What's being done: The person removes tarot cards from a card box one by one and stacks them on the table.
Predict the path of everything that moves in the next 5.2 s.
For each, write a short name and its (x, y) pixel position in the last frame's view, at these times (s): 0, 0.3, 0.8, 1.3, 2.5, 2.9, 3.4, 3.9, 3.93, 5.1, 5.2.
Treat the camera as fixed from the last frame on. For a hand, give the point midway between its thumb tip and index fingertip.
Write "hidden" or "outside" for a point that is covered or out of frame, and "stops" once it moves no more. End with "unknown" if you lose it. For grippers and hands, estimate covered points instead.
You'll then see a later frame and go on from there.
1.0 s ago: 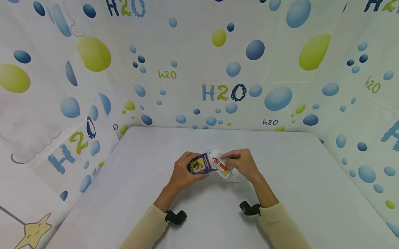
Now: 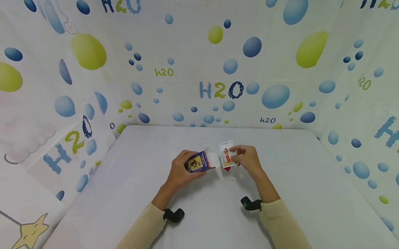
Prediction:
tarot card with red-robed figure: (228, 154) (228, 160) (227, 164) stops
right hand: (226, 154) (225, 159) (224, 163) (223, 164) (223, 167) (225, 162) stops

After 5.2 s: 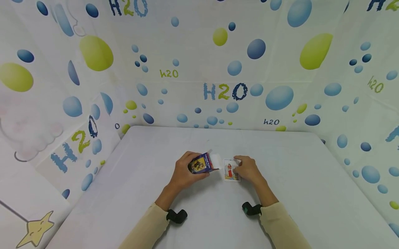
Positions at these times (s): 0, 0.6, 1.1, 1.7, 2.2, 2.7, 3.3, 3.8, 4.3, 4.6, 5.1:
right hand: (229, 164) (230, 164) (230, 164) (226, 156) (213, 157) (208, 163) (209, 164) (210, 164) (210, 164) (210, 162) (213, 158)

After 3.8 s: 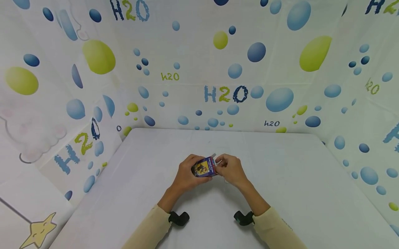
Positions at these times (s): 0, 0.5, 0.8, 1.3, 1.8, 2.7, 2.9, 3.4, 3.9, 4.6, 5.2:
right hand: (211, 166) (211, 165) (211, 163) (214, 159) (215, 158) (218, 157) (219, 156) (220, 156) (222, 156) (223, 158) (219, 161)

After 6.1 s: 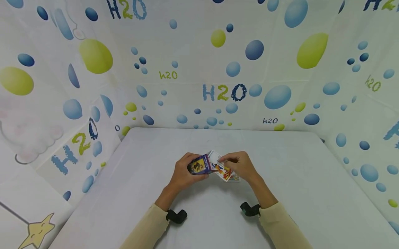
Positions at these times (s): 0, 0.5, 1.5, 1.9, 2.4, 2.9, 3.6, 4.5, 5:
tarot card with orange and blue illustration: (221, 166) (225, 159) (232, 160) (232, 163) (232, 165) (232, 166) (232, 169) stops
right hand: (217, 161) (223, 156) (229, 158) (229, 161) (228, 164) (228, 164) (227, 167) stops

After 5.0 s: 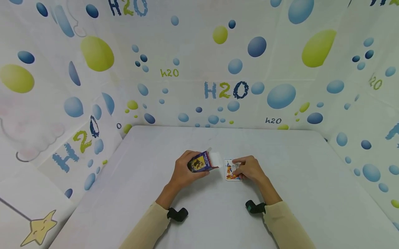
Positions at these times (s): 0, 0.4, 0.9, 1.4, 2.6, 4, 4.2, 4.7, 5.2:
right hand: (228, 167) (228, 167) (229, 167) (230, 164) (212, 162) (210, 167) (210, 166) (213, 161) (217, 162)

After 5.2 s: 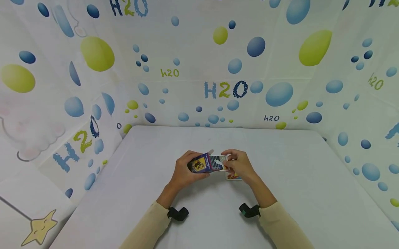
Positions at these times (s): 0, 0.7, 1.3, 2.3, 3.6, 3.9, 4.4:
tarot card with dark stripes: (219, 163) (220, 163) (220, 162) (220, 162) (223, 165) (225, 161) (230, 159)
right hand: (217, 159) (219, 158) (220, 158) (223, 158) (220, 160) (223, 158) (229, 157)

